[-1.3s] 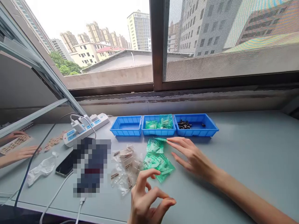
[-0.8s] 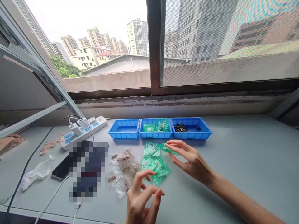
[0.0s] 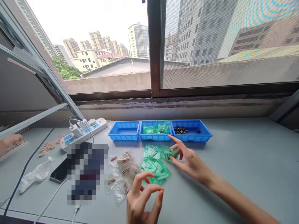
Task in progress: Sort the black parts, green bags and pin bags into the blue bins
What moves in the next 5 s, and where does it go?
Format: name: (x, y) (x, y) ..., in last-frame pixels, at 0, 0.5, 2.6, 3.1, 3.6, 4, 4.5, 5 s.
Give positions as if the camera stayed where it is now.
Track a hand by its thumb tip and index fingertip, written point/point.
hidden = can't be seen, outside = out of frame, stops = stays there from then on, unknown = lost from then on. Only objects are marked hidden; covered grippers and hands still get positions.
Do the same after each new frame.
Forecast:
green plastic parts bag: (169, 154) (161, 174) (163, 129) stops
green plastic parts bag: (151, 152) (151, 152) (151, 152) (151, 152) (152, 154) (163, 149) (176, 173) (164, 172)
left hand: (155, 189)/(161, 192) (150, 180)/(148, 172) unknown
right hand: (172, 155)/(167, 138) (163, 176)/(159, 174) (174, 143)/(169, 140) (175, 152)/(170, 150) (164, 159)/(150, 155) (167, 150)/(164, 150) (170, 161)/(167, 159) (168, 179)/(164, 176)

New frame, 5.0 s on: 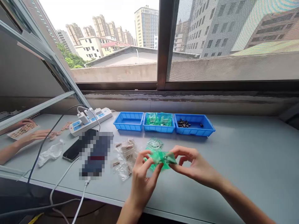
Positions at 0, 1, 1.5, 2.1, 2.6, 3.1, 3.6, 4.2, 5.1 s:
green plastic parts bag: (164, 158) (158, 154) (159, 156) (158, 156) (161, 154) (157, 157) (166, 116) (163, 117) (162, 120)
left hand: (158, 162)/(160, 163) (154, 158)/(154, 159) (153, 159)/(153, 159) (151, 157)/(152, 157) (154, 157)/(153, 151) (147, 158)/(151, 160) (151, 158)/(148, 152) (147, 159)/(149, 154) (151, 162)/(155, 160)
right hand: (168, 164)/(164, 162) (166, 159)/(163, 151) (162, 160)/(159, 153) (164, 162)/(162, 150) (164, 160)/(164, 149) (165, 160)/(166, 168) (168, 121)/(164, 119) (145, 128)/(147, 120) (158, 126)/(157, 124)

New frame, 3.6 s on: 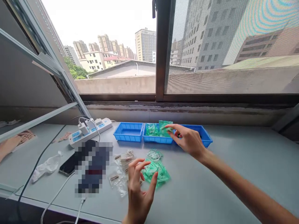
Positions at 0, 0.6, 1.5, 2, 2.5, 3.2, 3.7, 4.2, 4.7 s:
left hand: (151, 171)/(149, 164) (148, 172)/(150, 166) (152, 175)/(156, 173) (152, 176)/(157, 174) (152, 177)/(157, 174) (152, 177)/(157, 175) (153, 142)/(155, 134) (153, 141)/(149, 130) (151, 139)/(145, 128)
right hand: (167, 132)/(164, 130) (146, 139)/(147, 130) (159, 137)/(158, 135) (157, 137)/(160, 121) (160, 140)/(162, 129) (156, 140)/(158, 126) (179, 141)/(174, 135) (180, 142)/(175, 134) (155, 160)/(154, 150)

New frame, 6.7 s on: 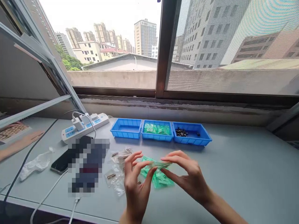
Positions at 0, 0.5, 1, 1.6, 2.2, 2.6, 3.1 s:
pale green bag of metal pins: (159, 164) (166, 130) (162, 129) stops
green plastic parts bag: (163, 179) (163, 179) (163, 179) (163, 179) (168, 170) (169, 175) (169, 176)
left hand: (151, 166)/(151, 164) (149, 165)/(145, 155) (149, 166)/(151, 161) (162, 171)/(167, 173) (168, 183)/(169, 190) stops
right hand: (164, 167)/(160, 163) (167, 131)/(164, 130) (165, 131)/(161, 131) (163, 159)/(161, 156) (172, 173)/(170, 162) (174, 176)/(168, 177) (180, 174)/(170, 177)

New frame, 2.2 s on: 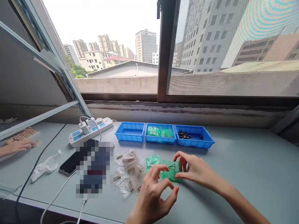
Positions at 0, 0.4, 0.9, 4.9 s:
right hand: (176, 175)/(174, 164) (178, 178)/(172, 179) (185, 176)/(174, 179) (182, 176)/(172, 177)

